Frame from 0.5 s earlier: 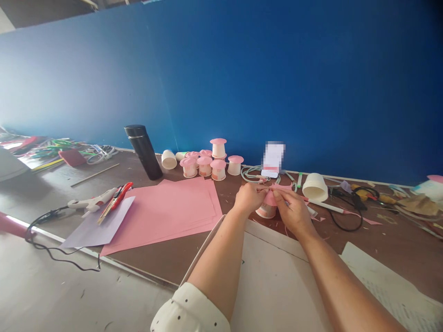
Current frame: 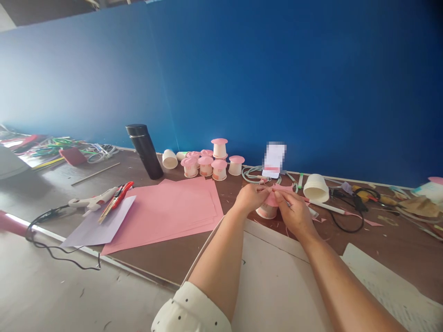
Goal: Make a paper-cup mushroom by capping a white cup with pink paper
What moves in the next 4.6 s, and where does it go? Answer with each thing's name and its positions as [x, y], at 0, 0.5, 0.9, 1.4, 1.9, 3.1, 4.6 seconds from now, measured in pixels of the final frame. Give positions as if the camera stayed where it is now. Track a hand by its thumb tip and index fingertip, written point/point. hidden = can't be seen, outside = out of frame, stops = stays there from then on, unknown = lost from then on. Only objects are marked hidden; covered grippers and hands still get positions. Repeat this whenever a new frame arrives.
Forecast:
left hand: [271, 188]/[273, 190] [274, 196]/[270, 185] [273, 200]/[271, 187] [270, 194]/[268, 184] [267, 195]/[265, 186] [265, 185]/[265, 185] [264, 186]/[264, 190]
right hand: [277, 192]/[272, 189] [279, 193]/[275, 186] [273, 198]/[271, 187] [271, 200]/[272, 186] [272, 197]/[272, 187] [283, 190]/[282, 181] [281, 190]/[277, 191]

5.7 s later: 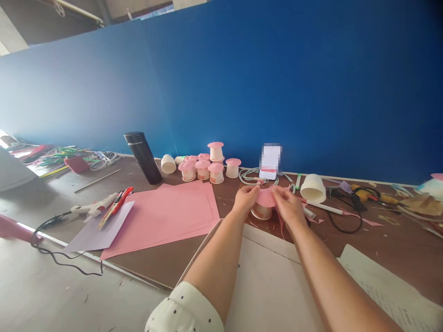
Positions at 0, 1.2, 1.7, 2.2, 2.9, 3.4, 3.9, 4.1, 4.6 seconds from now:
left hand: [260, 185]/[261, 190] [261, 190]/[262, 190] [267, 192]/[267, 191] [267, 192]/[269, 192] [262, 192]/[262, 191] [263, 194]/[263, 192] [265, 195]/[264, 192] [264, 192]/[264, 191] [270, 207]/[269, 191]
right hand: [271, 188]/[272, 186] [272, 192]/[270, 192] [270, 189]/[269, 192] [268, 191]/[266, 191] [279, 194]/[276, 196] [275, 195]/[275, 198] [274, 195]/[273, 197] [275, 193]/[274, 197] [265, 204]/[263, 196]

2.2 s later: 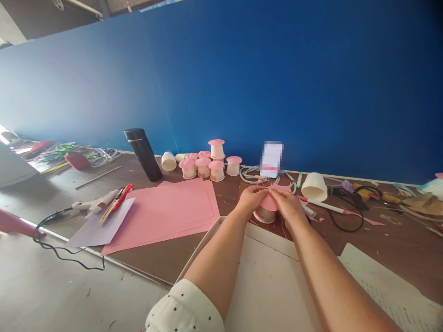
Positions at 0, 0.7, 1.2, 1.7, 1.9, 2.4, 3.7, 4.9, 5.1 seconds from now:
white paper cup with pink cap: [267, 208] [267, 207] [266, 208] [266, 208] [266, 208] [264, 207] [265, 207] [253, 181] [254, 182]
left hand: [268, 191]/[270, 190] [263, 191]/[263, 189] [264, 192]/[263, 190] [266, 193]/[265, 190] [265, 190]/[265, 189] [271, 205]/[270, 189] [270, 204]/[269, 190] [259, 186]/[251, 179] [259, 186]/[252, 181]
right hand: [269, 189]/[267, 189] [280, 192]/[277, 194] [276, 193]/[275, 196] [275, 193]/[274, 196] [276, 192]/[275, 195] [266, 202]/[264, 194] unknown

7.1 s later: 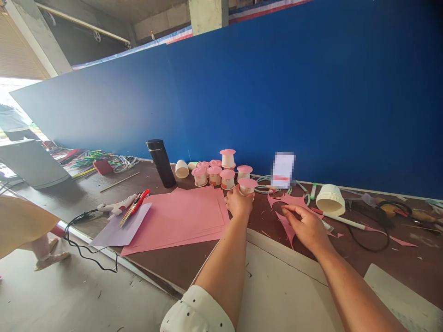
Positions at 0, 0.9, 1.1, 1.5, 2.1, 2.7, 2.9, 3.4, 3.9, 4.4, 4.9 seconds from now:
left hand: [252, 193]/[239, 185] [236, 198]/[229, 193] [241, 206]/[237, 202] [237, 203]/[235, 198] [242, 205]/[242, 197] [241, 203]/[242, 195] [242, 205]/[243, 198] [242, 206]/[243, 197] [245, 207]/[244, 200] stops
right hand: [284, 209]/[281, 208] [283, 210]/[280, 209] [282, 210]/[279, 210] [281, 212]/[277, 212] [279, 214]/[275, 213] [278, 215]/[275, 214] [277, 215]/[274, 214] [278, 215]/[274, 214] [286, 210]/[283, 210] [317, 208]/[315, 209] [315, 216]/[316, 214]

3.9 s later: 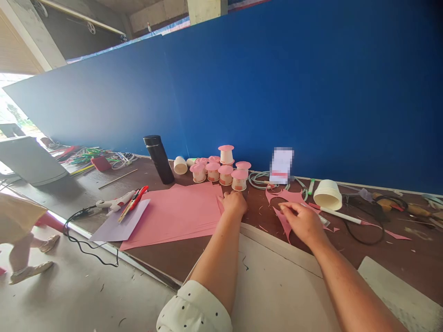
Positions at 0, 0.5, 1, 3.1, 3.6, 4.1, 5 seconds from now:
jagged pink paper scrap: [289, 207] [289, 207] [289, 207] [288, 210] [287, 211] [283, 200] [305, 184]
black-handled scissors: hidden [304, 222] [304, 222] [301, 219] [301, 218] [313, 197] [325, 198]
left hand: [243, 203]/[242, 196] [244, 202]/[243, 197] [244, 201]/[243, 197] [289, 221]/[279, 213] [282, 217]/[281, 218] [267, 198]/[267, 198] [278, 192]/[272, 194]
right hand: [284, 205]/[281, 205] [314, 203]/[312, 205] [312, 211]/[313, 209] [303, 223]/[302, 218] [302, 221]/[303, 214] [312, 201]/[310, 197] [311, 194]/[315, 196]

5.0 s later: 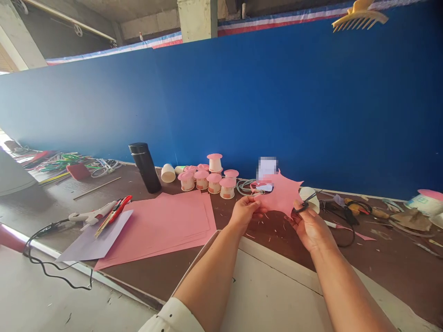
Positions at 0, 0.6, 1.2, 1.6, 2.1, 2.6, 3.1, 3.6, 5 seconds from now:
jagged pink paper scrap: [281, 195] [272, 206] [261, 202] [255, 198] [252, 196] [249, 193] [246, 190] [241, 190] [240, 193]
black-handled scissors: [304, 205] [292, 204] [287, 208] [285, 211] [282, 212] [274, 216] [272, 217] [270, 218] [274, 221]
left hand: [263, 200]/[257, 202] [268, 200]/[271, 208] [266, 202]/[259, 204] [262, 200]/[255, 202] [257, 198]/[250, 199] [252, 195]/[245, 202] [249, 194]/[243, 200] [245, 193]/[238, 201] [248, 194]/[242, 203]
right hand: [292, 201]/[296, 203] [281, 207]/[283, 204] [277, 206]/[278, 203] [277, 205]/[275, 205] [276, 205]/[272, 207] [267, 213]/[263, 210] [266, 215]/[264, 211] [264, 220]/[261, 214] [265, 219]/[265, 215]

